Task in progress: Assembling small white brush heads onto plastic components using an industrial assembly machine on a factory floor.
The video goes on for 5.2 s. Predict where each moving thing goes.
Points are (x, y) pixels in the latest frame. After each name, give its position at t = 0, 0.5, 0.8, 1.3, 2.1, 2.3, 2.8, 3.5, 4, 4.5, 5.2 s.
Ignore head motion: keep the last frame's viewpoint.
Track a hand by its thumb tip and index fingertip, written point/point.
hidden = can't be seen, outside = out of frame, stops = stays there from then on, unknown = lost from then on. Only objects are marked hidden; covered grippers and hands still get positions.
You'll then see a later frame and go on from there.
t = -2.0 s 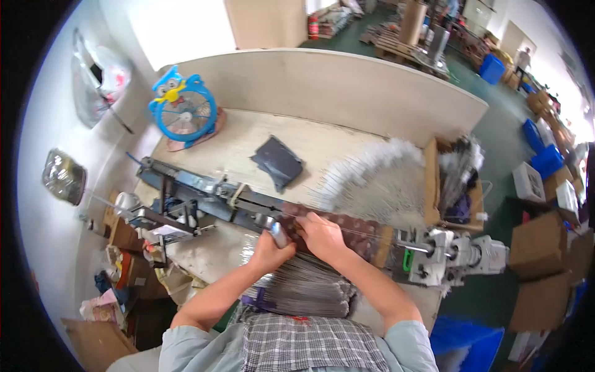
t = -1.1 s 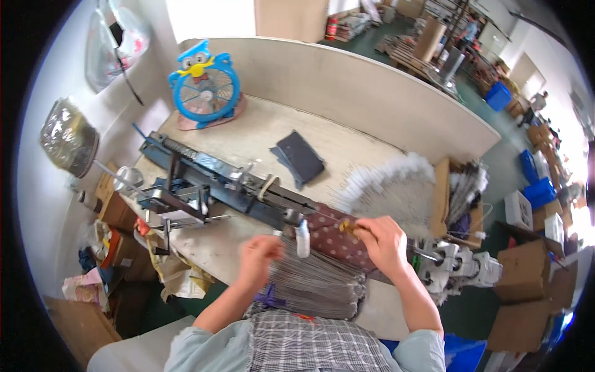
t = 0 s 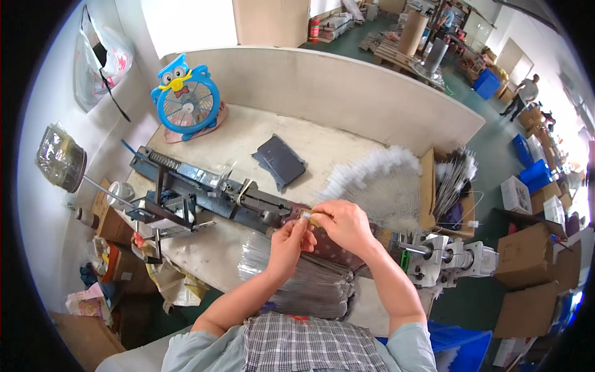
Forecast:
white-handled clamp lever: (285, 238) (285, 238) (285, 238) (285, 238) (285, 238) (285, 238) (285, 238) (285, 238) (285, 238) (309, 249) (255, 230)
small yellow tool: (315, 220) (312, 220) hidden hidden hidden hidden hidden (305, 227) stops
white brush bristle tuft: (305, 216) (303, 215) (301, 215) (302, 217) (309, 217) (309, 218) (313, 220) (313, 220) (313, 220) (313, 220) (319, 234)
thin metal wire stem: (359, 234) (359, 234) (359, 234) (359, 234) (359, 234) (359, 234) (359, 234) (359, 234) (359, 234) (359, 234) (377, 236)
left hand: (302, 220)/(311, 227) (287, 216)/(304, 217) (302, 222)/(303, 219) (303, 221)/(305, 218) (304, 221)/(306, 216) (303, 221)/(307, 216) (276, 216)/(304, 217) (195, 236)/(201, 232) (161, 250)/(169, 248) (314, 233)/(319, 238) (368, 240)/(365, 235)
right hand: (316, 215)/(316, 213) (304, 225)/(309, 210) (314, 226)/(310, 214) (316, 227)/(313, 214) (315, 226)/(316, 213) (316, 226)/(317, 214) (331, 234)/(332, 226) (336, 278)/(337, 274) (354, 272)/(352, 268) (358, 269)/(352, 261) (403, 228)/(402, 220)

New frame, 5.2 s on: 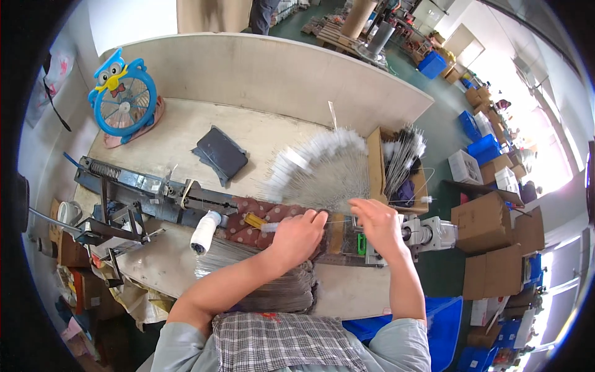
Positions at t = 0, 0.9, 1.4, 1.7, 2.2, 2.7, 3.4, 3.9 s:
white-handled clamp lever: (205, 232) (198, 235) (245, 240) (236, 233) (234, 241) stops
small yellow tool: (254, 220) (254, 220) (254, 220) (249, 220) (247, 230) (282, 218) (265, 205) (261, 216)
white brush bristle tuft: hidden hidden hidden hidden hidden (190, 239) (246, 209) (252, 211)
thin metal wire stem: (338, 139) (306, 223) (330, 227) (302, 221) stops
left hand: (322, 227)/(318, 222) (181, 226)/(204, 230) (243, 231)/(245, 229) (241, 240)/(235, 238) (143, 238)/(152, 241) (187, 246)/(190, 249) (248, 217)/(253, 219) (238, 213)/(262, 219)
right hand: (357, 211)/(354, 204) (239, 214)/(242, 211) (264, 224)/(264, 219) (252, 220)/(255, 216) (249, 237)/(250, 225) (292, 224)/(288, 212) (280, 209)/(281, 205) (265, 211)/(263, 207)

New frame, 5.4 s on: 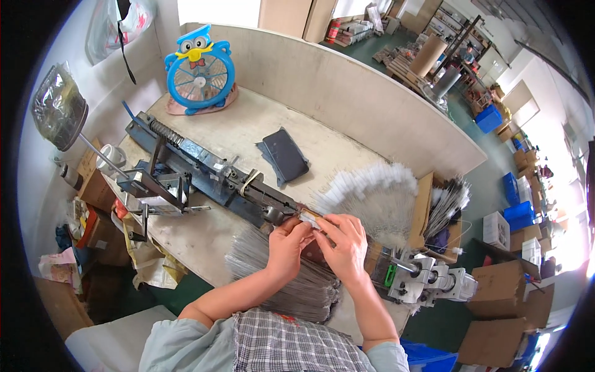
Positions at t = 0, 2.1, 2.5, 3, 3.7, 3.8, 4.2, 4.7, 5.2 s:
white-handled clamp lever: (289, 239) (289, 239) (305, 247) (270, 226) (270, 226) (270, 226) (269, 229) (291, 241) (279, 235)
small yellow tool: hidden (310, 224) (310, 224) (310, 224) (310, 224) (310, 224) (310, 224) (310, 224) (296, 232)
white brush bristle tuft: (310, 219) (323, 225) (323, 225) (323, 225) hidden hidden hidden hidden hidden
thin metal wire stem: hidden hidden hidden (410, 238) (342, 236) (305, 224) (352, 244) (370, 250) (314, 227)
left hand: (305, 223)/(309, 223) (187, 231)/(196, 230) (307, 232)/(312, 241) (271, 244)/(286, 265) (343, 216)/(344, 212) (333, 237)/(336, 231) (245, 217)/(256, 226) (289, 236)/(286, 234) (279, 239)/(272, 232)
right hand: (319, 233)/(321, 221) (332, 284)/(333, 282) (341, 285)/(338, 276) (420, 263)/(419, 255) (357, 243)/(359, 240) (330, 232)/(333, 229) (290, 216)/(298, 216) (308, 222)/(311, 218) (298, 239)/(300, 235)

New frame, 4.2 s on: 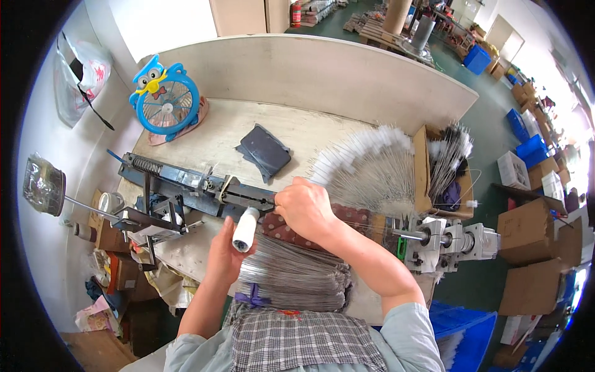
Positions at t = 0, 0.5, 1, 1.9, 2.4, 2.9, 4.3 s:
white-handled clamp lever: (245, 230) (277, 236) (271, 231) stops
small yellow tool: (292, 214) (292, 214) (291, 223) (329, 208) (332, 223) (300, 208) hidden
white brush bristle tuft: hidden hidden hidden (298, 229) (304, 208) (293, 206) (296, 206)
thin metal wire stem: (351, 222) (368, 225) (312, 213) stops
left hand: (233, 222)/(248, 227) (283, 230)/(282, 228) (278, 234)/(270, 229) (292, 235)/(297, 238) (303, 216)/(309, 217) (287, 212)/(296, 216) (288, 213)/(291, 208)
right hand: (277, 209)/(285, 207) (291, 212)/(293, 207) (294, 230)/(297, 225) (340, 212)/(339, 202) (341, 226)/(339, 216) (302, 207)/(302, 203) (303, 218)/(305, 198)

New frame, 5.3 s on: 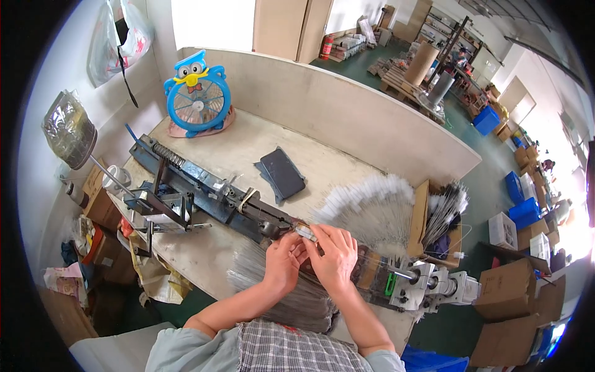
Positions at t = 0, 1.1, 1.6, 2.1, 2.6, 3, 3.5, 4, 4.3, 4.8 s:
white-handled clamp lever: (288, 248) (288, 248) (288, 248) (288, 248) (288, 248) (288, 248) (291, 256) (258, 235) stops
white brush bristle tuft: (305, 232) (302, 231) (305, 232) (321, 237) (321, 237) (321, 237) (321, 237) (321, 237) (321, 237) hidden
thin metal wire stem: hidden hidden hidden hidden hidden hidden hidden (312, 288) (406, 212) (335, 240)
black metal dispenser lever: (150, 240) (150, 240) (150, 240) (150, 240) (150, 240) (132, 236) (151, 242) stops
left hand: (291, 233)/(300, 233) (302, 236)/(301, 232) (299, 235)/(303, 231) (269, 228)/(298, 231) (199, 239)/(204, 236) (123, 236)/(131, 239) (290, 257)/(291, 250) (244, 232)/(266, 252) (328, 273)/(331, 288) (348, 231)/(351, 225)
right hand: (309, 240)/(314, 227) (312, 243)/(313, 233) (313, 245)/(316, 233) (322, 255)/(324, 246) (331, 285)/(330, 278) (333, 293)/(332, 291) (336, 295)/(333, 289) (363, 288)/(359, 281) (420, 261)/(420, 254) (371, 260)/(372, 259)

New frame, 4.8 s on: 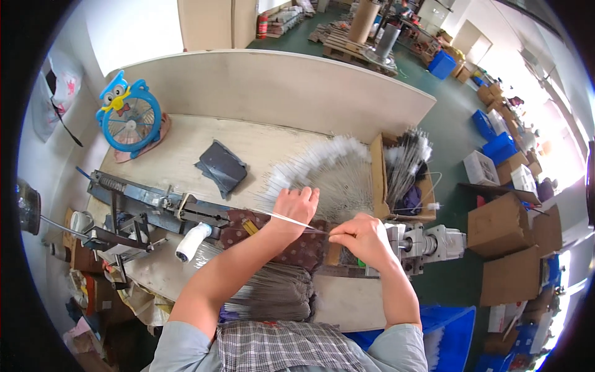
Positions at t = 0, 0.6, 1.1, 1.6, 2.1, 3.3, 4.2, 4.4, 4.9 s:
white-handled clamp lever: (192, 242) (197, 243) (242, 249) (231, 243) (239, 248) hidden hidden hidden hidden
small yellow tool: (251, 228) hidden hidden (248, 228) (262, 243) (284, 229) (258, 225) hidden hidden
thin metal wire stem: (293, 221) (311, 234) (324, 235) (305, 233) (305, 233) (305, 233) hidden hidden hidden
left hand: (306, 208)/(307, 201) (198, 239)/(213, 243) (247, 246)/(242, 251) (247, 252)/(238, 252) (155, 245)/(162, 248) (257, 229)/(261, 228) (237, 224)/(252, 223) (245, 226)/(252, 224) (251, 227)/(252, 224)
right hand: (333, 236)/(335, 234) (239, 223)/(242, 220) (250, 226)/(250, 221) (252, 231)/(252, 218) (264, 247)/(267, 239) (296, 230)/(299, 224) (253, 229)/(253, 214) (258, 230)/(254, 218) (264, 232)/(260, 220)

